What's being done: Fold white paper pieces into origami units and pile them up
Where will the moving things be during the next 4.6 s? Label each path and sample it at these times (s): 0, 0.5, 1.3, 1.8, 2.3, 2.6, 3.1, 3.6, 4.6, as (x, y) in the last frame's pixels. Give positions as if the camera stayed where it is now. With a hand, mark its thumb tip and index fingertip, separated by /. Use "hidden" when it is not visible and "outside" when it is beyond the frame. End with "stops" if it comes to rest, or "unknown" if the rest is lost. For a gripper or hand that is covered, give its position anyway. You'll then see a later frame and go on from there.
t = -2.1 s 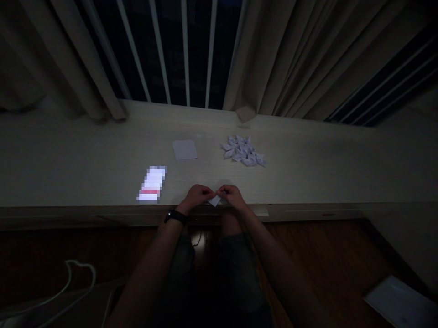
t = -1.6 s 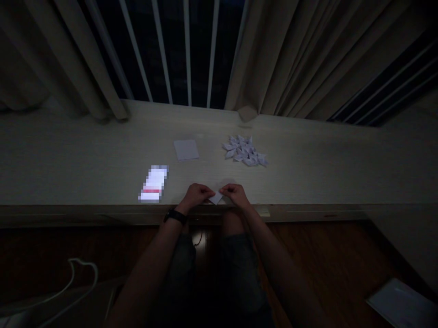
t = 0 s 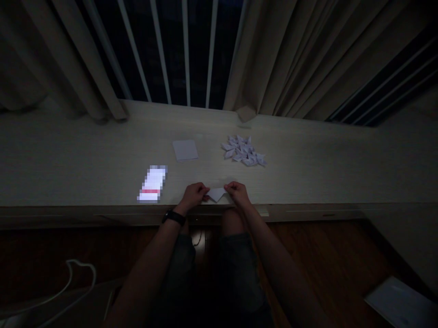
folded white origami paper: (216, 194) (216, 193) (216, 196) (216, 195) (220, 176) (208, 186) (211, 187) stops
left hand: (210, 189)/(207, 193) (210, 187)/(206, 191) (211, 188)/(206, 193) (211, 190)/(206, 193) (207, 183)/(205, 183) (212, 188)/(210, 190) (214, 192)/(211, 191) (215, 192)/(211, 191) (214, 193)/(209, 187)
right hand: (224, 186)/(227, 190) (224, 186)/(224, 188) (221, 190)/(222, 192) (221, 189)/(222, 192) (227, 184)/(223, 182) (215, 194)/(212, 188) stops

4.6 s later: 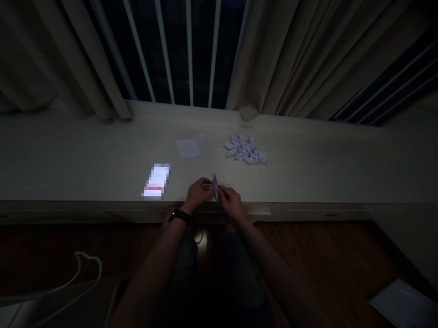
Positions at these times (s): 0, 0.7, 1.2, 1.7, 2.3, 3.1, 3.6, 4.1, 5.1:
left hand: (216, 190)/(211, 185) (210, 186)/(211, 181) (209, 186)/(211, 180) (211, 187)/(211, 186) (210, 187)/(208, 183) (211, 190)/(210, 191) (209, 192)/(209, 194) (207, 193)/(207, 196) (208, 186)/(207, 187)

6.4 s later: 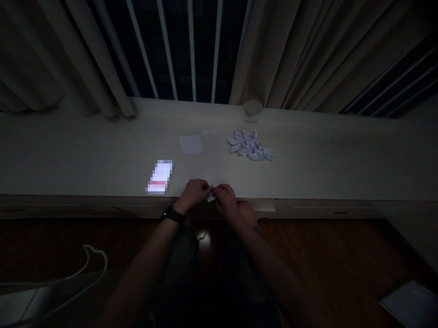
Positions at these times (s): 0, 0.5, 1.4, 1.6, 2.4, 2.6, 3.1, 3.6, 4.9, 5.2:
folded white origami paper: (211, 195) (211, 194) (212, 192) (212, 194) (211, 194) (212, 192) (212, 194) (212, 193) (212, 191) (216, 187)
left hand: (211, 189)/(209, 191) (211, 187)/(211, 189) (210, 190)/(211, 188) (211, 190)/(212, 191) (206, 189)/(211, 189) (204, 193)/(211, 188) (203, 194)/(210, 190) (203, 193)/(210, 189) (209, 194)/(209, 192) (211, 191)/(209, 192)
right hand: (219, 199)/(210, 192) (220, 198)/(211, 190) (220, 197)/(212, 191) (220, 198)/(210, 191) (219, 198)/(210, 188) (221, 196)/(212, 189) (220, 199)/(210, 191) (220, 199)/(211, 192) (214, 195)/(216, 192) (216, 192)/(219, 187)

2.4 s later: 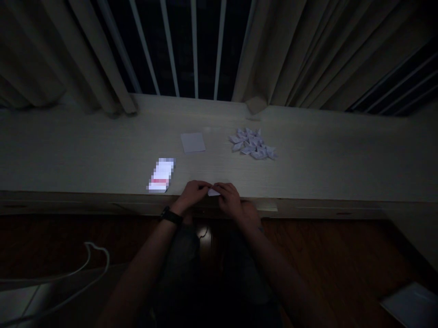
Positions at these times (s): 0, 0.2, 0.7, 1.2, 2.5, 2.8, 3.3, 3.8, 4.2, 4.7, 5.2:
folded white origami paper: (214, 192) (215, 191) (214, 192) (214, 192) (215, 190) (218, 186) (215, 185) (212, 183) (212, 185) stops
left hand: (208, 188)/(213, 187) (206, 192)/(213, 186) (205, 192)/(212, 188) (205, 192)/(212, 188) (211, 192)/(211, 191) (213, 190)/(211, 191) (215, 185)/(212, 188) (211, 179)/(208, 182) (213, 182)/(211, 183) stops
right hand: (221, 197)/(212, 187) (223, 195)/(214, 188) (222, 198)/(212, 190) (223, 197)/(214, 191) (216, 193)/(218, 190) (218, 191)/(221, 186) (218, 188)/(219, 182) (214, 184)/(216, 180) (214, 181)/(217, 179) (212, 184)/(215, 186) (212, 185)/(213, 184)

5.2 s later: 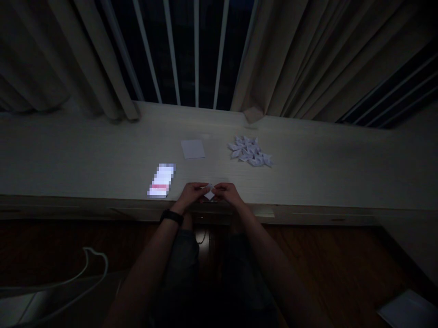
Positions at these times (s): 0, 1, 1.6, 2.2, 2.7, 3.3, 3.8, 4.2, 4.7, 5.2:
left hand: (211, 189)/(210, 188) (211, 189)/(209, 195) (212, 193)/(209, 191) (211, 197)/(215, 189) (211, 199)/(214, 187) (209, 200)/(210, 189) (208, 200)/(211, 192) (208, 200)/(211, 192) (207, 192)/(208, 185) (217, 189)/(214, 181)
right hand: (212, 191)/(213, 191) (211, 197)/(213, 187) (222, 194)/(218, 185) (218, 200)/(214, 190) (217, 197)/(212, 187) (212, 193)/(208, 184) (212, 193)/(209, 184) (214, 190)/(215, 180) (217, 191)/(217, 183) (220, 186)/(221, 186)

